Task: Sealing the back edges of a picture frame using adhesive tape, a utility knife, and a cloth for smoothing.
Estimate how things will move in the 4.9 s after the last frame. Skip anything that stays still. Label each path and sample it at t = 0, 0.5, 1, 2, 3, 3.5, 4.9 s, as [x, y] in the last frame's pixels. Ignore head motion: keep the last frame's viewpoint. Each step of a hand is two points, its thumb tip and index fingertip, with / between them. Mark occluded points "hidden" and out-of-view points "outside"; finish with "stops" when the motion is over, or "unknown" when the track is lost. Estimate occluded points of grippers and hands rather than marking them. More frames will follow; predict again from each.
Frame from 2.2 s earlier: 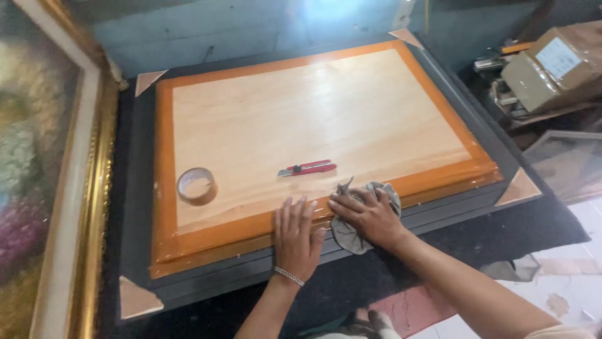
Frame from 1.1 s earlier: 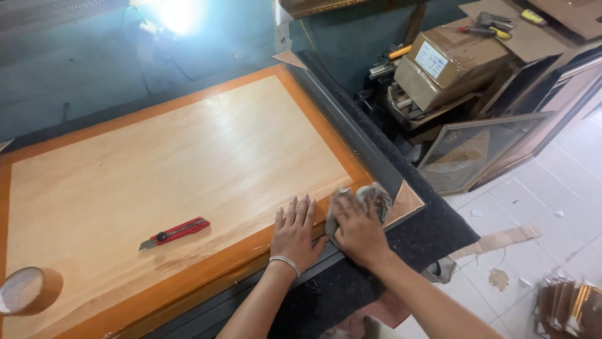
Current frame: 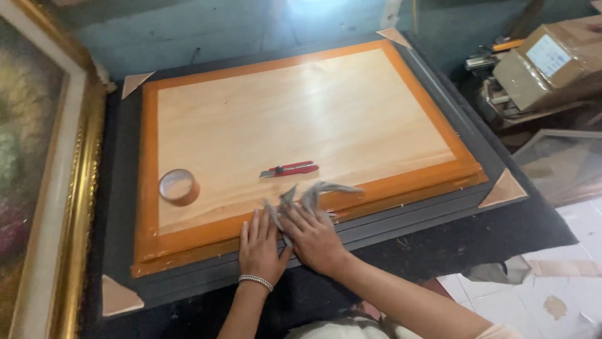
grey cloth: [306, 202] [304, 204] [177, 230] [247, 168] stops
roll of brown tape: [179, 187] [179, 187] [179, 187] [251, 214] [273, 189] [269, 188] [235, 206]
left hand: [291, 245]/[276, 214] [161, 270]/[122, 258] [157, 280]/[125, 262] [232, 249]/[234, 236] [286, 210]/[287, 212] [285, 206]/[280, 196] [231, 229]/[232, 223]
right hand: [289, 238]/[277, 216] [284, 240]/[264, 214] [162, 273]/[134, 264] [217, 249]/[217, 182] [290, 210]/[302, 204] [290, 205]/[310, 211] [250, 225]/[256, 205]

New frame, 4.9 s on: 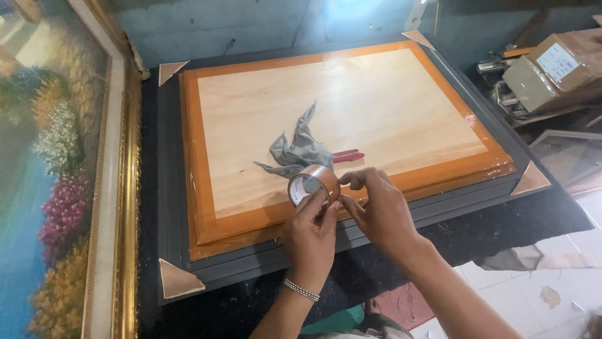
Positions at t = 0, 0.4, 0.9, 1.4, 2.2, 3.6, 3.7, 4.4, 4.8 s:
roll of brown tape: [313, 187] [366, 182] [413, 172] [412, 172] [471, 187] [472, 186] [472, 186] [473, 187] [467, 187]
left hand: [338, 203]/[335, 198] [389, 195]/[385, 197] [432, 188]/[425, 183] [428, 185]/[414, 176] [476, 205]/[465, 182] [478, 196]/[468, 179] [478, 197]/[468, 179] [477, 197]/[468, 179] [470, 197]/[459, 182]
right hand: [342, 202]/[350, 183] [389, 190]/[406, 184] [431, 172]/[439, 153] [431, 179]/[422, 167] [550, 159]/[546, 162] [554, 164]/[551, 167] [549, 166]/[548, 168] [544, 171]/[539, 175] [548, 168]/[548, 160]

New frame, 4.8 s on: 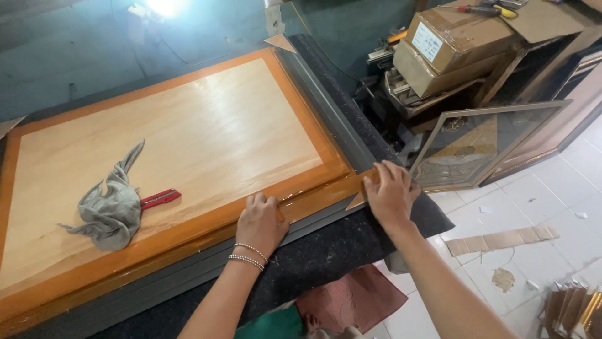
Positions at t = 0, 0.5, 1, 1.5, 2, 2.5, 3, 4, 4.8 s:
roll of brown tape: [277, 215] [284, 215] [285, 216] [280, 215] [192, 248] outside outside outside outside
left hand: [287, 224]/[276, 208] [290, 225]/[279, 209] [291, 225]/[279, 209] [291, 224]/[277, 207] [189, 262]/[196, 235] outside outside outside outside
right hand: [368, 178]/[375, 167] [368, 194]/[373, 170] [356, 189]/[376, 170] [308, 219]/[321, 193] [310, 219]/[320, 196] [177, 241]/[199, 221] outside outside outside

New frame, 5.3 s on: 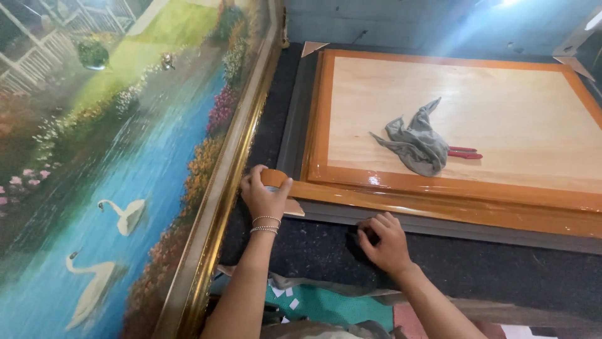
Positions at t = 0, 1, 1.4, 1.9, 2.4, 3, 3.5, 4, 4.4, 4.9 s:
grey cloth: [418, 144] [418, 144] [418, 144] [418, 144] [418, 144] [418, 144] [413, 133] [526, 233] [418, 210] outside
roll of brown tape: [272, 181] [259, 159] [264, 180] [267, 182] [272, 180] [267, 184] [261, 185] [256, 188] stops
left hand: [290, 181]/[267, 169] [274, 159]/[260, 147] [275, 185]/[260, 168] [279, 189]/[262, 169] [279, 192]/[273, 171] [280, 194]/[270, 170] [285, 180]/[260, 166] [380, 236]/[374, 203] [375, 229]/[367, 204] [455, 222]/[444, 202]
right hand: [358, 231]/[361, 230] [360, 232]/[365, 239] [359, 232]/[364, 238] [359, 232]/[364, 238] [316, 213]/[317, 189] [413, 208]/[426, 201] [435, 134]/[432, 135] [538, 190]/[542, 194] [374, 206]/[373, 201] [573, 217]/[581, 212]

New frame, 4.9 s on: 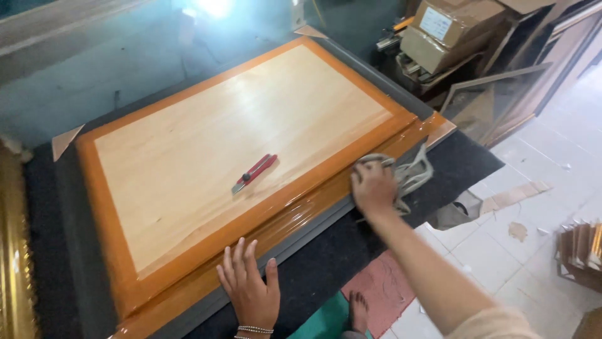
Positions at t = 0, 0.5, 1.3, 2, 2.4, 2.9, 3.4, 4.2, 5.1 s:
grey cloth: [400, 177] [445, 132] [455, 139] [446, 140] [439, 151] [386, 188] [351, 204] [204, 288] [143, 326]
left hand: [271, 258]/[256, 242] [392, 174]/[383, 158] [416, 169]/[409, 144] [417, 173]/[411, 141] [402, 177]/[402, 145] [326, 238]/[313, 196] [203, 330]/[179, 310] outside outside
right hand: [355, 174]/[357, 166] [422, 130]/[425, 124] [417, 148]/[423, 132] [461, 125]/[443, 113] [401, 161]/[395, 154] [335, 211]/[336, 196] [320, 222]/[324, 204] outside/[150, 323] outside

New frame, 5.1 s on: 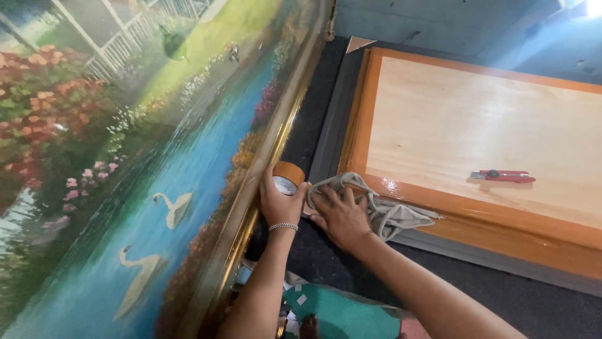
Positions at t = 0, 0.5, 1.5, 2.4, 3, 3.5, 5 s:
grey cloth: [372, 205] [360, 215] [425, 232] [391, 222] [478, 249] [472, 245] outside
left hand: [305, 185]/[272, 164] [305, 188]/[271, 166] [344, 236]/[329, 205] [344, 242]/[329, 207] [348, 243]/[339, 207] [370, 250]/[368, 217] outside
right hand: [311, 217]/[314, 195] [304, 220]/[303, 207] [368, 221]/[369, 210] [332, 210]/[334, 193] [461, 240]/[462, 231] [455, 241]/[451, 232] outside

